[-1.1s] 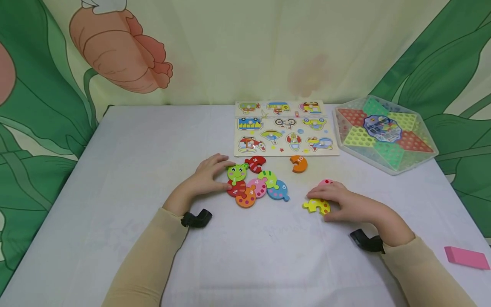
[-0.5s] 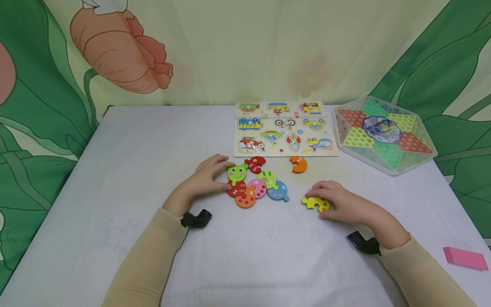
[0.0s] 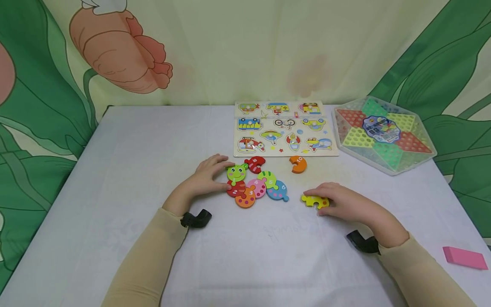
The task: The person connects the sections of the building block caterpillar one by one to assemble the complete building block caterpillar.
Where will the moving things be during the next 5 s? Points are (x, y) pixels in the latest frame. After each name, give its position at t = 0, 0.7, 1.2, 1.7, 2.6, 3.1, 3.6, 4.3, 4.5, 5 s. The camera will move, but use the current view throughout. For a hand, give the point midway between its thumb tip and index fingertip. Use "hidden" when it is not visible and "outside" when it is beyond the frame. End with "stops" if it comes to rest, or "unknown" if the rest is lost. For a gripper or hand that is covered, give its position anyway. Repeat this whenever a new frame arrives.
yellow dotted caterpillar block: (316, 201) (319, 193) (313, 193) (301, 196) (289, 200) stops
right hand: (314, 206) (312, 194) (308, 193) (299, 197) (292, 200) (291, 200) (283, 182) (259, 163) (255, 165) (255, 166)

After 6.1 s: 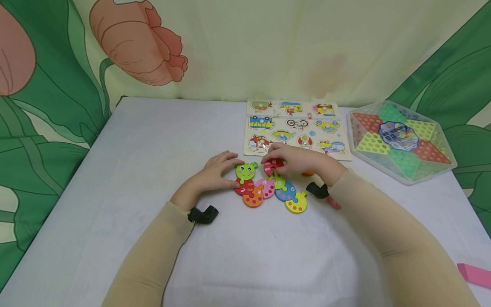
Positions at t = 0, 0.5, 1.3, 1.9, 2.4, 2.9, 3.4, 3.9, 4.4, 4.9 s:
red striped caterpillar block: (272, 165) (280, 167) (290, 175) (315, 186) (310, 193) stops
pink dotted caterpillar block: (334, 202) (334, 202) (334, 202) (334, 202) (334, 202) (334, 202) (334, 202) (334, 202) (334, 202) (345, 197)
right hand: (270, 168) (277, 172) (288, 176) (314, 189) (311, 192) (311, 194) (311, 195) (340, 176) (348, 189) (342, 197)

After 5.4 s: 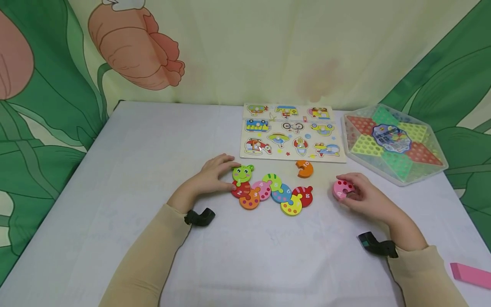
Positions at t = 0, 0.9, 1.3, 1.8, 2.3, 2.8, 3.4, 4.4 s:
pink dotted caterpillar block: (342, 189) (348, 185) (344, 187) (340, 194) (338, 194) (331, 189) (318, 186) (315, 186)
right hand: (341, 190) (347, 183) (342, 185) (339, 192) (338, 186) (330, 186) (319, 183) (315, 188)

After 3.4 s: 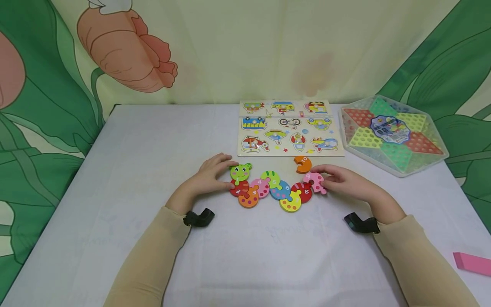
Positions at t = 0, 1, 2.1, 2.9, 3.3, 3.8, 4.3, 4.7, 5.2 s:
orange caterpillar tail block: (303, 164) (303, 164) (303, 164) (304, 164) (307, 164) (312, 170) (318, 175) (326, 183) (325, 195)
right hand: (317, 178) (314, 183) (313, 180) (309, 170) (311, 171) (313, 171) (316, 176) (326, 182) (329, 193)

